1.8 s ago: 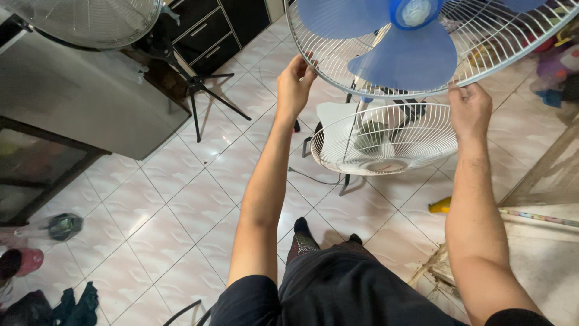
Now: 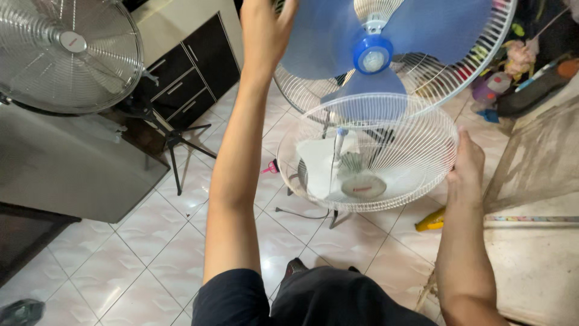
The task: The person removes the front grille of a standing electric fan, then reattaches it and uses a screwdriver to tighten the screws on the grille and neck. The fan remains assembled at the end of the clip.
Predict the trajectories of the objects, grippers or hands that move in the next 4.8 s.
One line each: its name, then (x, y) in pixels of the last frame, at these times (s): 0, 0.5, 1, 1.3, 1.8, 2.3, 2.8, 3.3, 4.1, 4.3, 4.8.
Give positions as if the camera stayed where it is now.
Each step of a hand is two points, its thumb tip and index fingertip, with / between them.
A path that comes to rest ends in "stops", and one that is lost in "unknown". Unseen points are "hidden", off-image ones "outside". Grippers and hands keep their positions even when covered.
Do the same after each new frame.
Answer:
white wire front fan grille: (367, 154) (380, 94) (400, 71) (393, 70) (393, 70) (390, 69) (389, 64) (391, 58) (392, 48) (387, 54) (396, 50)
white standing fan with blue blades: (373, 54) (376, 52) (391, 43) (384, 42) (381, 44) (381, 46) (383, 41) (381, 40) (381, 34) (378, 41) (386, 35)
left hand: (282, 10)/(277, 2) (294, 116)/(247, 86) (310, 69)/(265, 43) (306, 72)/(262, 47) (303, 78)/(263, 53) (301, 81)/(261, 54) (283, 75)/(256, 52) (268, 71)/(275, 55) (268, 72)/(269, 60) (265, 72)/(267, 62) (269, 59)/(276, 56)
right hand: (466, 130)/(452, 132) (497, 122)/(505, 102) (524, 96)/(538, 75) (509, 90)/(526, 69) (501, 91)/(522, 67) (498, 91)/(522, 68) (500, 89)/(519, 65) (502, 88)/(508, 66) (500, 89)/(509, 65) (496, 94)/(505, 65) (497, 90)/(514, 69)

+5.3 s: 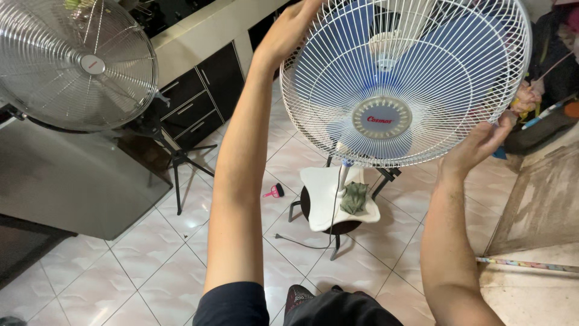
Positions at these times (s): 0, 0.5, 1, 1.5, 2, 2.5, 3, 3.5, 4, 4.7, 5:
white wire front fan grille: (393, 89) (394, 89) (390, 91) (387, 98) (385, 108) (386, 88) (393, 90) (385, 86) (394, 87) stops
white standing fan with blue blades: (384, 77) (386, 78) (380, 81) (385, 82) (381, 95) (382, 85) (386, 75) (377, 74) (388, 75) (389, 70) (385, 70)
left hand: (312, 1)/(321, 11) outside/(335, 1) (278, 108)/(277, 92) (281, 121)/(291, 108) (297, 132)/(291, 113) (301, 114)/(295, 109) (321, 108)/(276, 84) (309, 106)/(270, 86) (319, 103)/(276, 77) (322, 105)/(277, 83) (324, 98)/(278, 78)
right hand: (488, 128)/(499, 108) (490, 123)/(495, 107) (490, 124)/(502, 109) (486, 134)/(495, 118) (446, 150)/(456, 130) (452, 120)/(458, 113) (480, 97)/(525, 69) (472, 87)/(516, 60) (491, 98)/(519, 73) (519, 11)/(517, 20) (516, 30)/(516, 5)

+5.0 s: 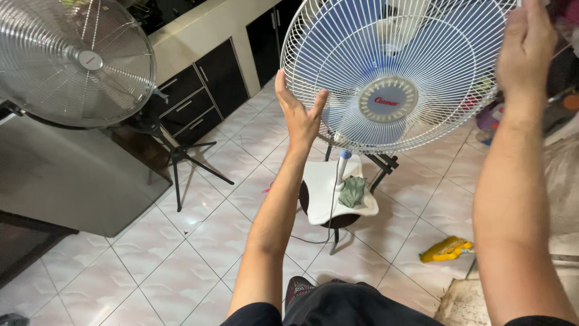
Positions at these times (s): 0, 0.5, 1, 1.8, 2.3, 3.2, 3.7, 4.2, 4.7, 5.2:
white wire front fan grille: (394, 76) (384, 83) (384, 88) (389, 76) (388, 92) (399, 75) (391, 77) stops
white standing fan with blue blades: (389, 62) (375, 71) (376, 76) (382, 61) (385, 76) (393, 62) (379, 74) stops
left hand: (327, 92)/(280, 72) (318, 123)/(272, 107) (321, 131)/(277, 118) (329, 117)/(283, 118) (313, 141)/(293, 130) (297, 99)/(278, 81) (268, 205)/(239, 191) outside outside outside
right hand: (521, 17)/outside (462, 127)/(484, 114) (439, 133)/(484, 123) (480, 73)/(494, 61) (464, 126)/(480, 111) (484, 115)/(475, 95) (376, 164)/(400, 144) (240, 311)/(223, 280) outside outside

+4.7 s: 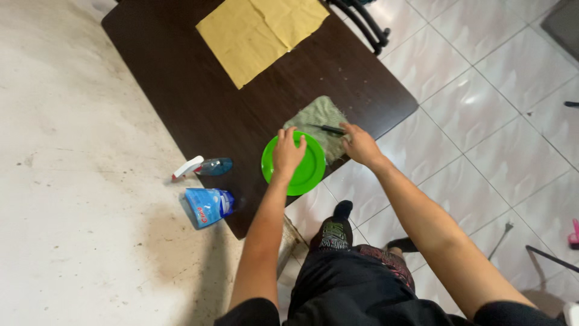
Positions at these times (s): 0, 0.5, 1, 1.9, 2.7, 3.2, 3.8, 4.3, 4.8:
black-handled screwdriver: (329, 129) (355, 95) outside hidden hidden hidden hidden hidden hidden
left hand: (303, 138)/(293, 124) (302, 127)/(297, 111) (471, 109)/(498, 76) outside outside unknown
right hand: (345, 139)/(345, 120) (354, 114)/(356, 109) outside outside outside unknown

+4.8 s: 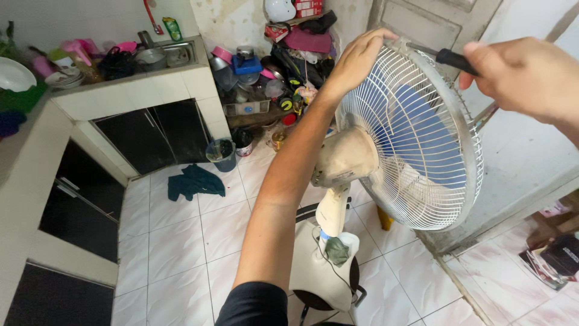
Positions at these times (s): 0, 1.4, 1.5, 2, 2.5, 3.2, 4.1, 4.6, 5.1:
white wire front fan grille: (474, 149) (475, 149) (476, 149) (481, 148) (484, 145) (483, 145) (482, 147) (485, 149) (486, 151)
black-handled screwdriver: (448, 58) (433, 54) (438, 55) (446, 53) (441, 53) (443, 52) (453, 61) (444, 56) (449, 61)
left hand: (378, 37)/(391, 37) (362, 51)/(379, 38) stops
right hand: (460, 57)/(469, 76) (457, 80)/(462, 66) (453, 70)/(474, 66) (456, 67)/(481, 50) (485, 78)/(464, 60) (473, 65)/(473, 53) (469, 73)/(476, 53) (483, 77)/(457, 59) (473, 85)/(474, 56)

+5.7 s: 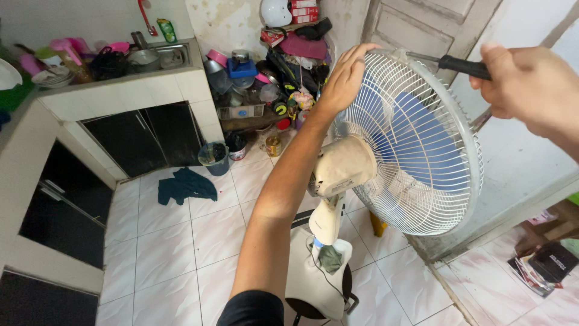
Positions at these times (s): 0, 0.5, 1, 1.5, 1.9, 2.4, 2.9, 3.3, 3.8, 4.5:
black-handled screwdriver: (451, 63) (437, 62) (435, 66) (442, 63) (437, 64) (438, 61) (441, 68) (447, 61) (436, 68) (439, 68)
right hand: (465, 85)/(466, 71) (469, 82)/(454, 65) (469, 87)/(458, 67) (464, 82)/(450, 53) (468, 80)/(459, 60) (469, 83)/(473, 64) (471, 85)/(462, 66) (460, 71)/(464, 66) (454, 78)/(456, 74) (461, 83)/(469, 68)

